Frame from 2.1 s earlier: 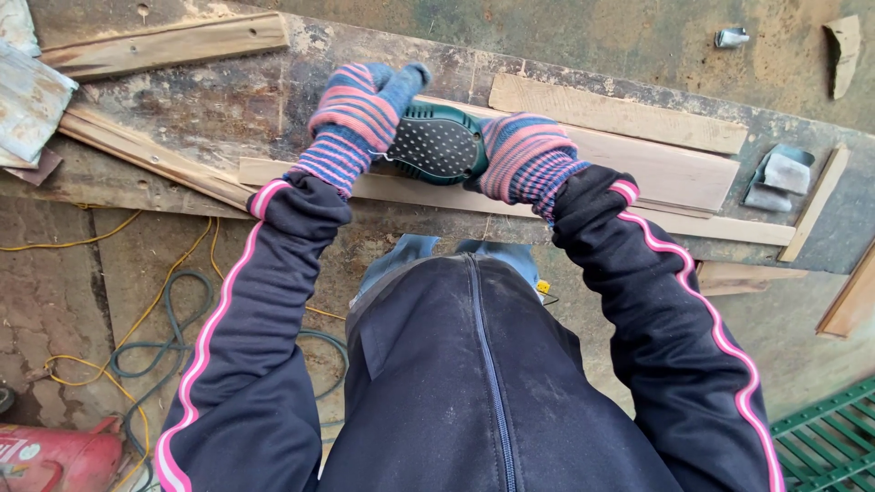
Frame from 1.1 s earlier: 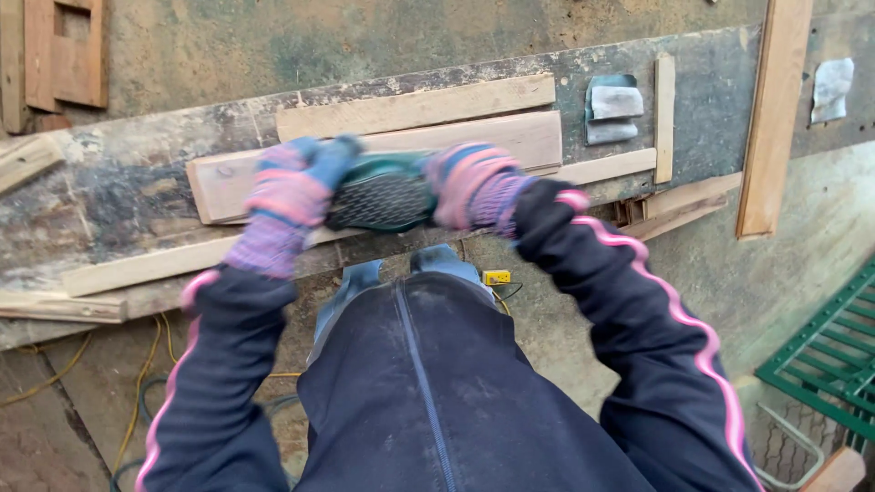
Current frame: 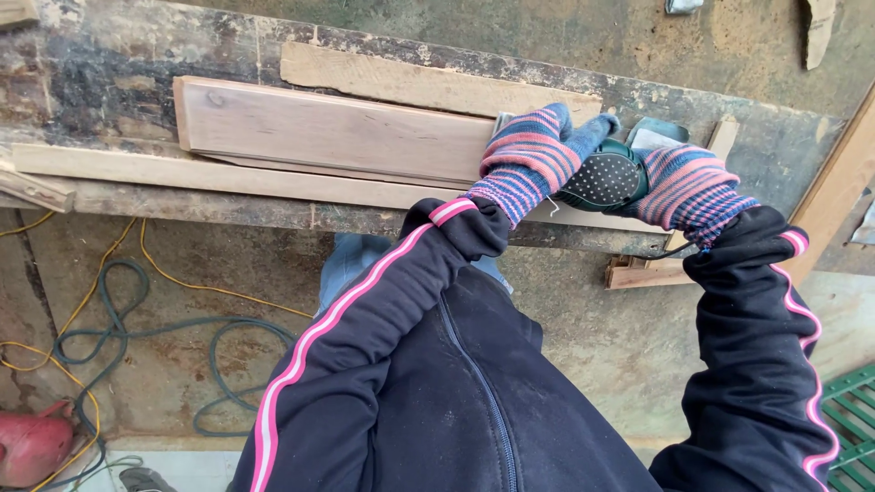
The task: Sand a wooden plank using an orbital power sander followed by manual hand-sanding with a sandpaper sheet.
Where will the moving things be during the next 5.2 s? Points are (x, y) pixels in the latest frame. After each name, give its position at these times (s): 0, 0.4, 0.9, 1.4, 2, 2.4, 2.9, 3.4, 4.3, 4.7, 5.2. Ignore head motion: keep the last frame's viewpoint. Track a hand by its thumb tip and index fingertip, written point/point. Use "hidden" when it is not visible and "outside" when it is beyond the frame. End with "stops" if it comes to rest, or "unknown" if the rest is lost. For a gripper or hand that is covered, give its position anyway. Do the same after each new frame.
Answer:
green orbital power sander: (602, 175) (597, 179) (585, 180) (534, 174) (488, 177) (475, 175) (451, 166) (385, 145) (242, 129) (192, 104) (323, 202)
left hand: (608, 125)/(564, 144) (597, 129)/(556, 140) (574, 136)/(535, 155) (499, 122)/(470, 147) (447, 123)/(430, 143) (436, 121)/(422, 138) (411, 108)/(395, 129) (345, 78)/(332, 106) (199, 86)/(218, 60) outside/(155, 23) (207, 112)/(213, 116)
right hand: (593, 244)/(594, 219) (586, 270)/(590, 247) (572, 270)/(581, 248) (532, 267)/(545, 246) (488, 211)/(513, 189) (482, 211)/(508, 192) (465, 204)/(477, 184) (384, 188)/(409, 158) (315, 167)/(320, 152) (267, 142)/(272, 130) (359, 246)/(358, 194)

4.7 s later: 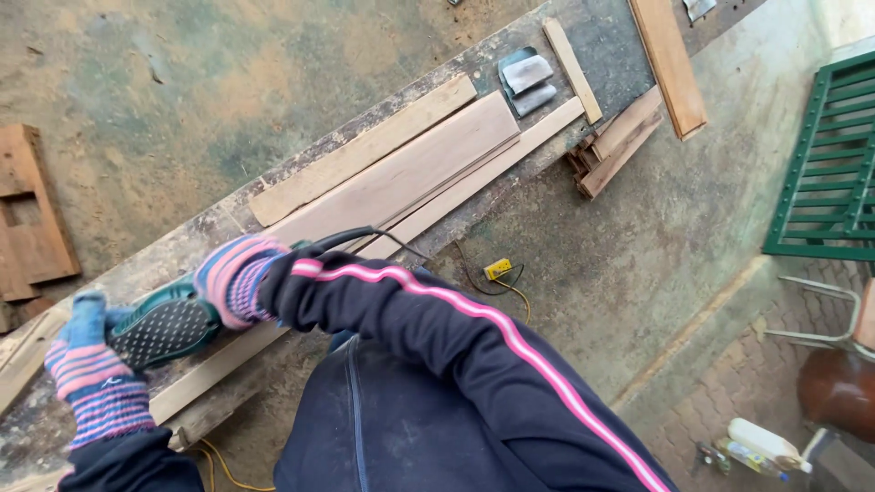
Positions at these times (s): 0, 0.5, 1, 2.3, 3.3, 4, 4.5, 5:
green orbital power sander: (164, 325) (275, 301) (592, 122) (713, 23) stops
wide pale wooden plank with a knot: (369, 195) (369, 195) (369, 195) (431, 217) (423, 191) (426, 207) (412, 208) (416, 212)
folded grey sandpaper: (526, 81) (526, 81) (526, 81) (526, 81) (546, 112) (473, 194) (517, 142) (415, 205)
left hand: (90, 294)/(111, 300) (169, 317)/(177, 317) (581, 87)/(570, 75) (440, 200)/(397, 193) (464, 194)/(409, 181) (479, 204)/(469, 191) (471, 223)/(421, 207) (418, 239)/(376, 225)
right hand: (234, 308)/(233, 297) (342, 317)/(315, 285) (631, 152)/(608, 128) (581, 115)/(585, 54) (580, 96)/(586, 89) (575, 188)/(532, 146) (514, 134)/(508, 130) (438, 208)/(412, 195)

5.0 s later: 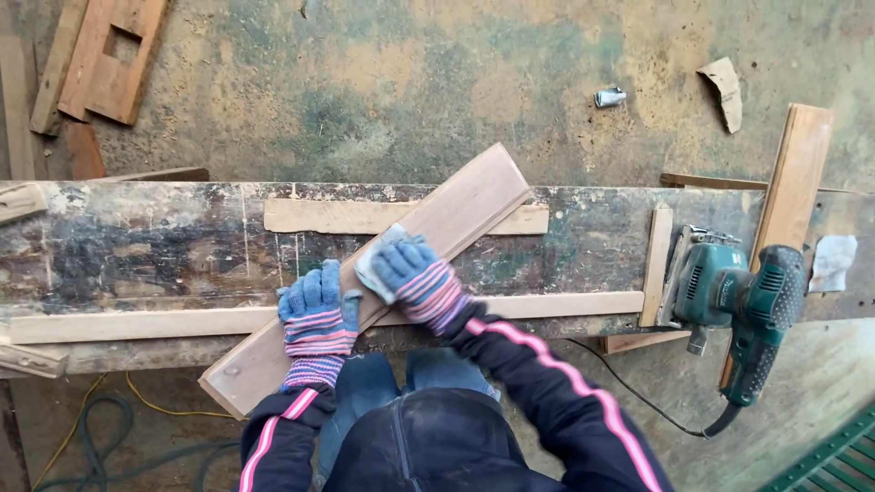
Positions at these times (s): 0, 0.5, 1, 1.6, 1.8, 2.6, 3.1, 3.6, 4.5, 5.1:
folded grey sandpaper: (383, 260) (448, 190) (469, 168) (355, 266) (487, 160) (490, 201) (509, 168) (449, 181) (361, 330) (423, 284)
left hand: (359, 296)/(330, 261) (357, 293)/(326, 259) (353, 292)/(326, 257) (350, 295)/(325, 258) (352, 293)/(326, 260) (350, 297)/(322, 264) (347, 307)/(271, 270) (332, 312)/(261, 281) (329, 302)/(301, 273) (325, 300)/(302, 280)
right hand: (392, 285)/(376, 261) (397, 261)/(383, 237) (439, 210)/(434, 192) (383, 265)/(381, 240) (471, 177)/(462, 177) (503, 195)/(496, 202) (508, 184)/(499, 167) (439, 213)/(424, 183) (379, 340)/(357, 329) (428, 303)/(419, 293)

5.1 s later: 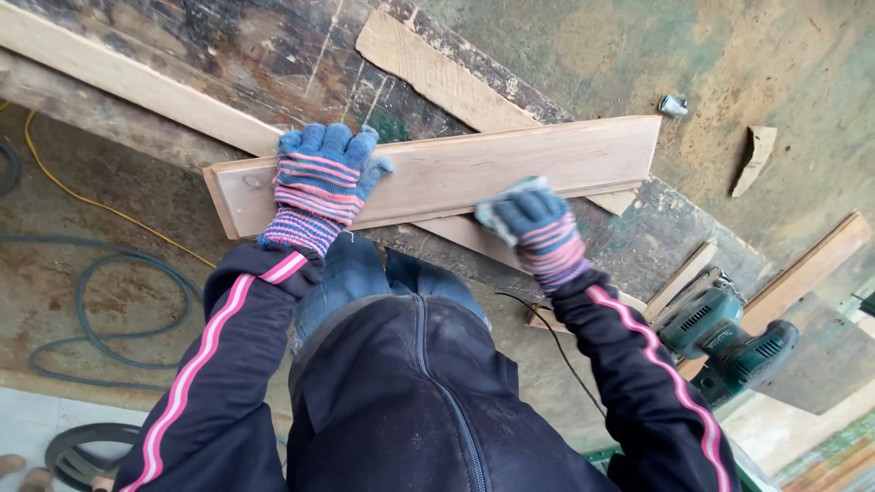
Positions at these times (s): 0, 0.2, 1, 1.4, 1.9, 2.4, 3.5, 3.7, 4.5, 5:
wide pale wooden plank with a knot: (440, 175) (441, 168) (461, 148) (465, 143) (461, 142) (456, 142) (456, 150) (453, 156) (449, 158) (455, 152)
folded grey sandpaper: (506, 209) (440, 215) (591, 151) (625, 142) (556, 165) (542, 173) (464, 200) (355, 221) (477, 196) (540, 172)
left hand: (384, 171)/(367, 133) (386, 167)/(365, 133) (397, 165)/(367, 121) (400, 169)/(371, 118) (398, 169)/(368, 114) (395, 176)/(364, 119) (378, 169)/(359, 121) (377, 166)/(355, 123) (378, 169)/(356, 120) (406, 158)/(390, 106)
right hand: (487, 229)/(485, 215) (436, 229)/(431, 212) (567, 177)/(569, 159) (592, 159)/(593, 149) (540, 177)/(537, 165) (537, 187)/(532, 170) (463, 216)/(454, 199) (354, 235)/(346, 221) (476, 212)/(467, 198) (539, 191)/(532, 177)

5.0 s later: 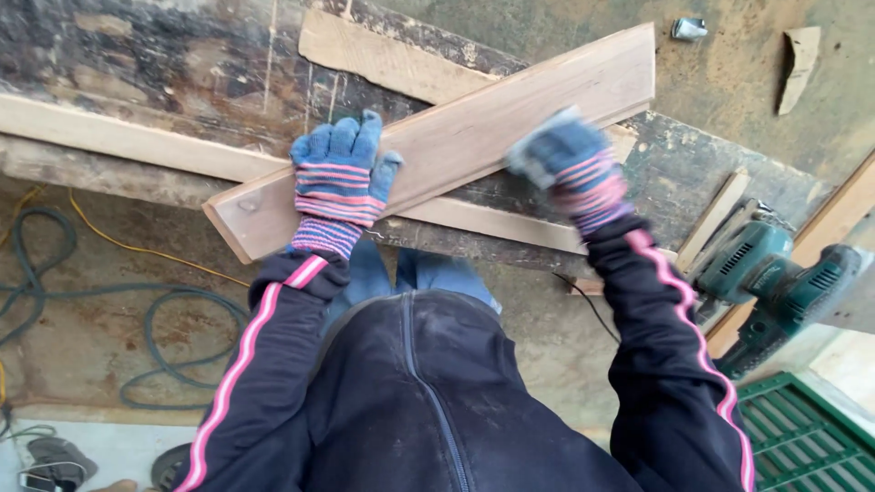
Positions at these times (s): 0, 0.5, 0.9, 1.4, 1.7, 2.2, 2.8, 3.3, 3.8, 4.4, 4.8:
wide pale wooden plank with a knot: (444, 145) (442, 146) (440, 144) (438, 145) (438, 145) (441, 141) (440, 141) (438, 153) (457, 153) (234, 257) (230, 294)
folded grey sandpaper: (536, 148) (558, 134) (533, 159) (589, 135) (511, 173) (611, 115) (514, 163) (580, 73) (301, 196) (265, 236) (405, 150)
left hand: (398, 161)/(372, 114) (399, 161)/(370, 114) (399, 161)/(371, 113) (396, 162)/(369, 113) (396, 161)/(371, 114) (400, 157)/(372, 108) (400, 156)/(375, 106) (417, 178)/(356, 102) (278, 241)/(311, 204) (210, 300)/(197, 279) unknown
right hand: (539, 167)/(528, 154) (551, 148)/(549, 133) (515, 166)/(526, 157) (581, 143)/(572, 135) (513, 182)/(510, 166) (605, 124)/(606, 109) (519, 156)/(518, 157) (581, 106)/(580, 58) (341, 220)/(301, 181) (294, 259)/(262, 225) (410, 186)/(384, 142)

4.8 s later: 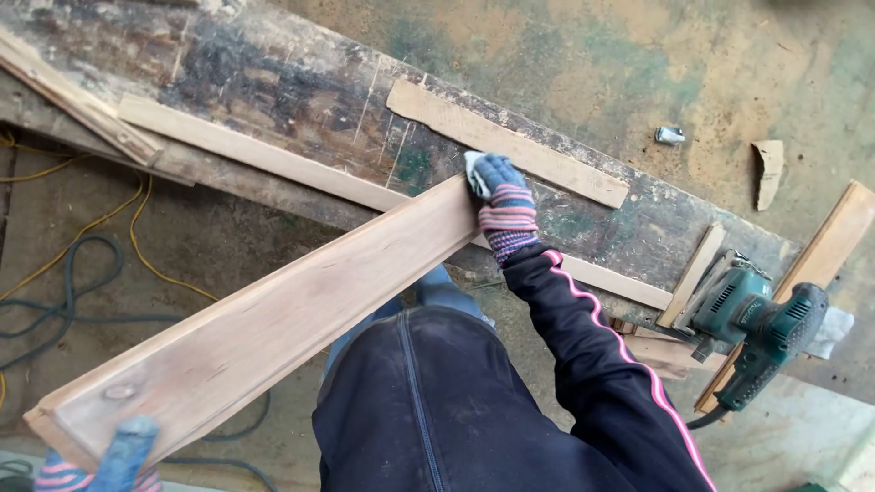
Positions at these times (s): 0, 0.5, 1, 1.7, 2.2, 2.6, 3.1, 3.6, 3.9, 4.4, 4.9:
wide pale wooden plank with a knot: (317, 293) (336, 325) (338, 313) (341, 289) (326, 295) (312, 295) (332, 278) (336, 282) (343, 273) (355, 269) (351, 266)
folded grey sandpaper: (480, 172) (511, 189) (530, 176) (298, 318) (286, 345) (333, 346) (352, 326) (402, 300) (316, 362) (430, 280) (499, 224)
right hand: (480, 201)/(466, 166) (489, 226)/(478, 190) (529, 192)/(525, 162) (348, 327)/(306, 310) (310, 353)/(283, 339) (334, 361)/(313, 341) (341, 347)/(325, 333) (389, 317)/(378, 303) (333, 361)/(316, 348) (441, 288)/(422, 275) (486, 233)/(483, 225)

